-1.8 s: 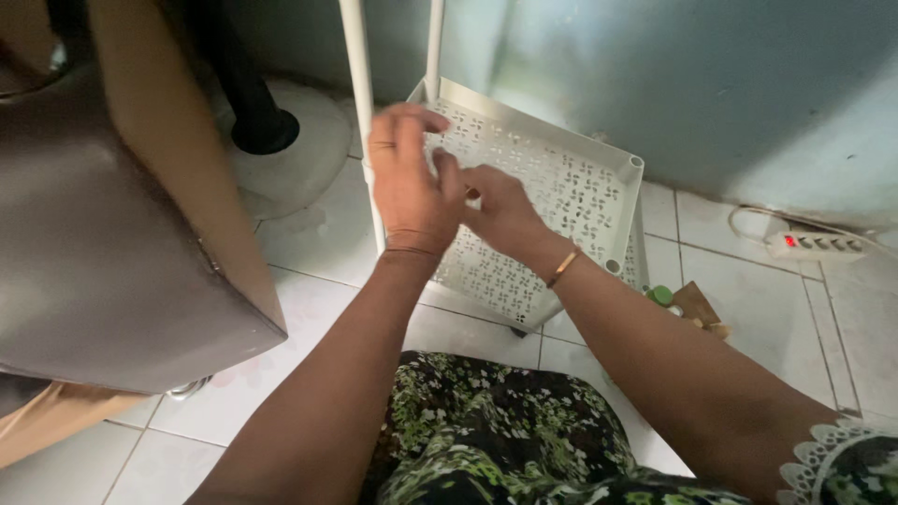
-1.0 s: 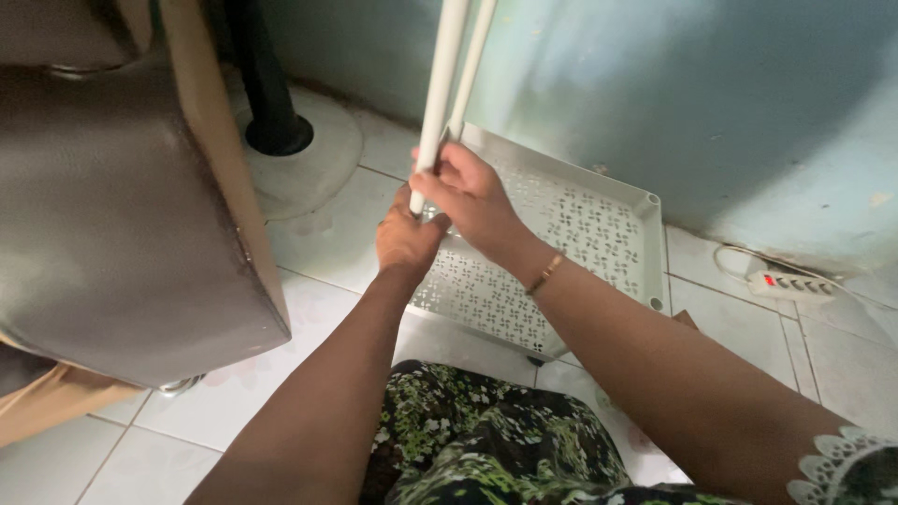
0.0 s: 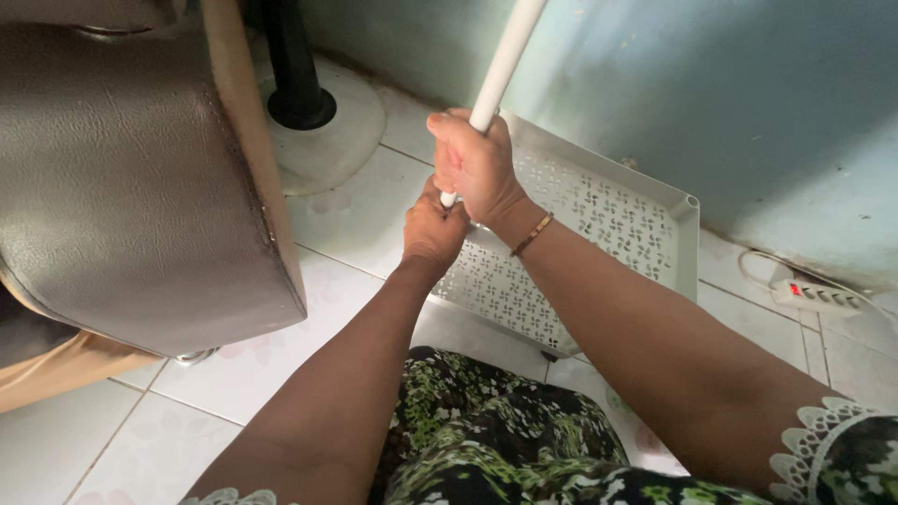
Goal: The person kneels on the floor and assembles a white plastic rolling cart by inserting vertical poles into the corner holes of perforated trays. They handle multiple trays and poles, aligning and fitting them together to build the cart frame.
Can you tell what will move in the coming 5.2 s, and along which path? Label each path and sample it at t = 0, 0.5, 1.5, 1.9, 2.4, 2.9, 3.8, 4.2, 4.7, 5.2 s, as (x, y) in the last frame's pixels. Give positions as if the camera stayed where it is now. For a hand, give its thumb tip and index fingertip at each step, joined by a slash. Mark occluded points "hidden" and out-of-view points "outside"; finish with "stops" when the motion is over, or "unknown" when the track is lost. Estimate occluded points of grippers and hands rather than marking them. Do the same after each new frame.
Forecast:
white plastic pole: (491, 91) (587, 113) hidden hidden hidden hidden hidden hidden hidden hidden
white plastic pole: (523, 62) (523, 62) (523, 62) (523, 62) (524, 61) (521, 63) (521, 66) (551, 41) (629, 127) (763, 235)
white plastic cart with perforated trays: (568, 238) (564, 231) (564, 231) (564, 231) (564, 231) (544, 252) (538, 255) (535, 248) (550, 231) (550, 231)
left hand: (463, 206)/(450, 183) (467, 203)/(467, 153) (542, 247)/(524, 197) (548, 244)/(529, 197) (543, 249)/(524, 201) (468, 174)/(471, 121) (472, 171)/(476, 122) (467, 179)/(474, 124) (479, 186)/(479, 121) (645, 271)/(621, 245)
right hand: (436, 113)/(464, 149) (553, 115)/(569, 119) (650, 257)/(650, 261) (710, 173)/(709, 167) (499, 105)/(503, 80) (485, 97)/(493, 88) (500, 66)/(502, 72) (532, 8)/(534, 44) (579, 158)/(583, 154) (721, 255)/(720, 243)

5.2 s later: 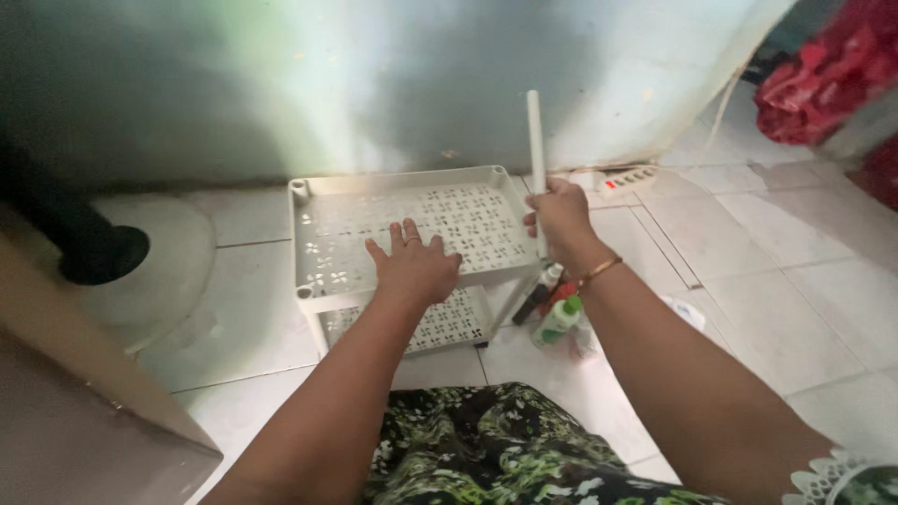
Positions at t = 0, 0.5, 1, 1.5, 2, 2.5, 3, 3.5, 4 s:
white plastic pole: (537, 171) (548, 211) hidden hidden hidden hidden hidden hidden hidden
white plastic cart with perforated trays: (410, 241) (410, 241) (410, 241) (410, 241) (379, 225) (360, 225) (352, 223) stops
left hand: (456, 254)/(435, 236) (475, 253)/(452, 237) (452, 268)/(430, 242) (454, 262)/(434, 238) (461, 245)/(436, 224) (484, 271)/(464, 264) (475, 271)/(466, 259) (490, 274)/(470, 258) (488, 271)/(473, 260)
right hand: (529, 201)/(526, 188) (552, 216)/(546, 205) (495, 265)/(498, 272) (494, 244)/(489, 240) (490, 225)/(491, 218) (475, 230)/(468, 245) (468, 290)/(461, 277) (468, 288)/(474, 278) (467, 285)/(473, 273)

